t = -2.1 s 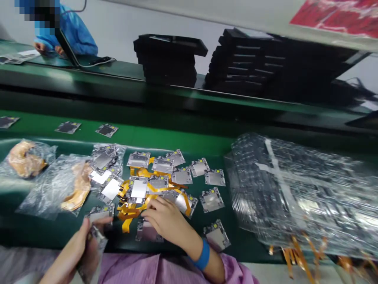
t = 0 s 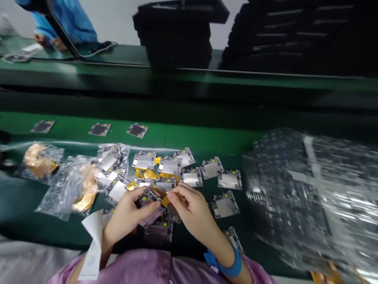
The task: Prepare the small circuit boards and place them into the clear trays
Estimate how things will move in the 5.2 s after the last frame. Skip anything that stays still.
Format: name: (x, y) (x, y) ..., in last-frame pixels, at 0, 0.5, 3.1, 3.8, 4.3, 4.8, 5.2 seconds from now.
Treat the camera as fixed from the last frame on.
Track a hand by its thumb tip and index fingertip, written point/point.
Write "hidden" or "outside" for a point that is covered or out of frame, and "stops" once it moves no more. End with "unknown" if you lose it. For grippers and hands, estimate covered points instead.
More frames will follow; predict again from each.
small circuit board with silver shield: (151, 207) (149, 209) hidden (327, 156) stops
small circuit board with silver shield: (137, 130) (137, 130) hidden (101, 220) (120, 206) (117, 206) (144, 205)
orange flex ribbon cable: (166, 200) (177, 201) hidden (343, 189) stops
orange flex ribbon cable: hidden hidden hidden hidden (136, 216) (131, 217) (170, 203)
right hand: (170, 191)/(172, 202) (163, 195)/(164, 198) unknown

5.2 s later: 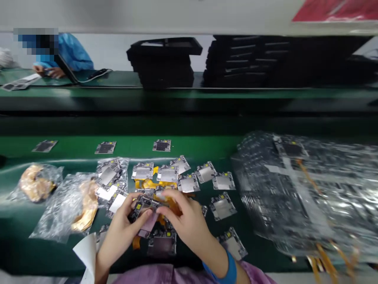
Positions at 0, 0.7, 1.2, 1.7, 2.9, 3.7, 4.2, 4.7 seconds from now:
small circuit board with silver shield: (145, 215) (160, 207) (156, 210) (154, 212) (285, 214) (322, 190) (305, 179) (305, 179)
small circuit board with silver shield: (162, 145) (162, 145) (162, 145) (162, 145) (162, 145) (205, 150) (169, 143) (114, 231)
orange flex ribbon cable: (171, 204) (177, 203) (182, 202) (179, 208) (325, 261) (349, 233) (332, 217) (332, 217)
left hand: (148, 208)/(143, 195) (167, 201)/(163, 192) (169, 204)/(162, 198) (170, 210)/(160, 215) (200, 169)/(198, 159) (207, 151)/(205, 146) (169, 148)/(168, 137) (124, 216)/(120, 210)
right hand: (161, 203)/(163, 195) (175, 197)/(175, 201) (178, 199)/(181, 212) (174, 205)/(183, 219) (332, 210)/(319, 218) (354, 192)/(360, 189) (158, 213)/(158, 206) (162, 208)/(157, 204)

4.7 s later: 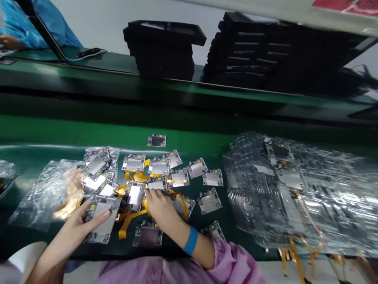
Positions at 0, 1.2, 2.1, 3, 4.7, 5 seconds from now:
small circuit board with silver shield: (102, 219) (149, 189) (147, 201) (147, 201) (304, 215) (307, 223)
small circuit board with silver shield: (157, 140) (157, 140) (157, 140) (157, 140) (218, 151) (223, 152)
orange flex ribbon cable: (145, 205) hidden (172, 195) (173, 196) (327, 267) (334, 269)
left hand: (111, 206)/(108, 200) (154, 192)/(154, 187) (157, 200)/(145, 207) (157, 200)/(147, 207) (216, 153)/(211, 144) (224, 155)/(221, 148)
right hand: (152, 199)/(147, 195) (162, 196)/(167, 184) (162, 192)/(163, 197) (161, 192)/(161, 196) (331, 219)/(329, 228) (331, 226)/(339, 238)

